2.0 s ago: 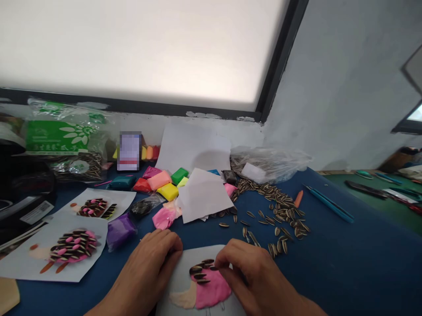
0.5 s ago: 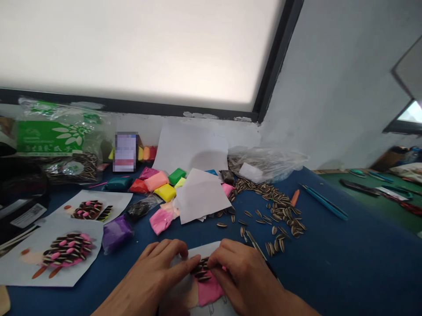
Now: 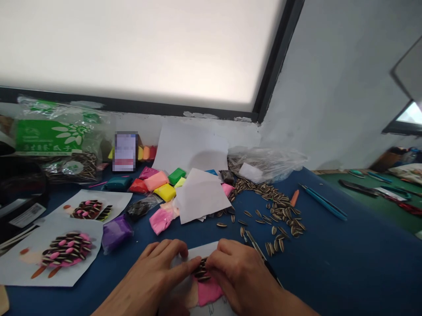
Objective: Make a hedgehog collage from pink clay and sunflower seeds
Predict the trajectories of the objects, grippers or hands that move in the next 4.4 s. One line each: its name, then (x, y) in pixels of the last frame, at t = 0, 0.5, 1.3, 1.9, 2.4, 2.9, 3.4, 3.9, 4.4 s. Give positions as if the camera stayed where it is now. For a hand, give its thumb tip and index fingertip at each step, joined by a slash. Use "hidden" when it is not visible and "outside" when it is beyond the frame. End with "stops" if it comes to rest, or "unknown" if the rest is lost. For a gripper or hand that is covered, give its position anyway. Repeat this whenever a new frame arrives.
striped sunflower seed: hidden hidden hidden hidden hidden (219, 269) (217, 264) (207, 279) (205, 277)
left hand: (176, 294)/(205, 263) (172, 299)/(205, 261) (172, 300)/(202, 252) (166, 305)/(201, 248) (167, 310)/(197, 259) (170, 307)/(198, 255) (168, 310)/(200, 253) (165, 315)/(199, 257) (164, 311)/(199, 256)
right hand: (214, 265)/(209, 276) (216, 266)/(212, 276) (246, 228)/(238, 231) (244, 232)/(234, 232) (242, 229)/(235, 235) (222, 264)/(216, 272) (225, 259)/(222, 271) (217, 272)/(213, 287) (215, 272)/(213, 286)

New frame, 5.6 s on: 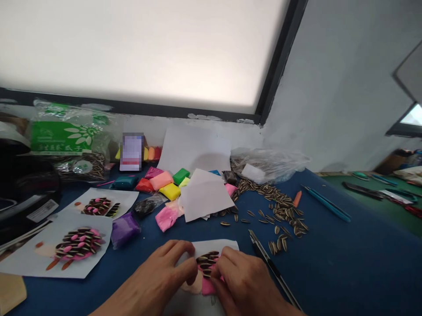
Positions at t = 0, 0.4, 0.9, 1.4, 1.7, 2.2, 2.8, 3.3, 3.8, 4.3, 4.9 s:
paper with pink clay hedgehog: (208, 278) (208, 278) (209, 278) (209, 277) (208, 275) (210, 271) stops
striped sunflower seed: hidden hidden hidden hidden hidden hidden (224, 249) (212, 271) (210, 269) (208, 270) hidden
left hand: (178, 311)/(193, 289) (186, 313)/(197, 288) outside/(196, 284) (187, 299)/(204, 257) (190, 283)/(204, 246) (194, 273)/(203, 239) (197, 280)/(206, 237) (199, 281)/(205, 238) (193, 266)/(206, 243) (185, 279)/(193, 266) (168, 295)/(191, 280)
right hand: (217, 269)/(216, 287) (217, 270)/(216, 283) (223, 261)/(218, 272) (247, 224)/(233, 218) (247, 225)/(233, 221) (245, 223)/(237, 229) (230, 245)/(228, 252) (217, 263)/(217, 274) (218, 257)/(219, 275) (217, 259)/(220, 281) (219, 258)/(220, 278)

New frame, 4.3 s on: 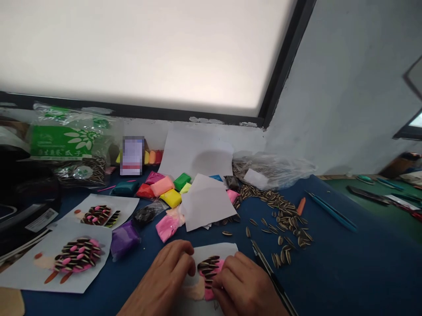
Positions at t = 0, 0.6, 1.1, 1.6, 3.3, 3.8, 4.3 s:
left hand: (185, 293)/(194, 281) (168, 309)/(191, 295) (183, 303)/(200, 293) (195, 297)/(200, 300) unknown
right hand: (219, 275)/(221, 297) (220, 273)/(222, 295) (219, 274)/(220, 296) (219, 270)/(218, 295) (250, 234)/(245, 240) (241, 253)/(232, 253) (224, 280)/(213, 288)

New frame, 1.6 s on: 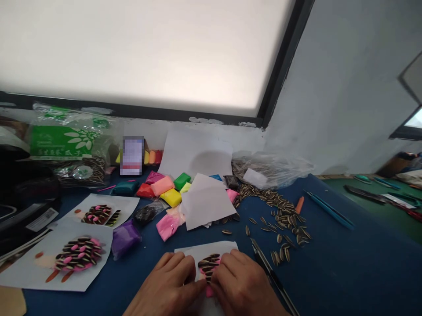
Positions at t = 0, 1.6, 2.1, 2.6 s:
right hand: (219, 267)/(219, 292) (250, 232)/(245, 239) (241, 250)/(232, 251) (224, 277)/(214, 285)

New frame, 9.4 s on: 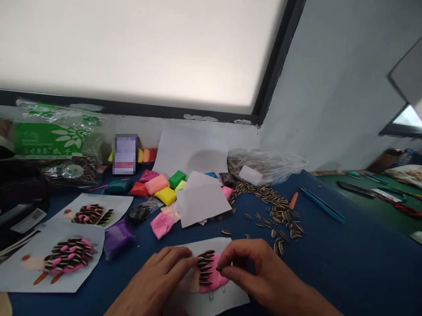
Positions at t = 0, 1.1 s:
striped sunflower seed: (220, 269) (206, 287)
left hand: (168, 305)/(203, 263) (162, 310)/(190, 286)
right hand: (222, 267)/(216, 275) (217, 278)/(214, 294)

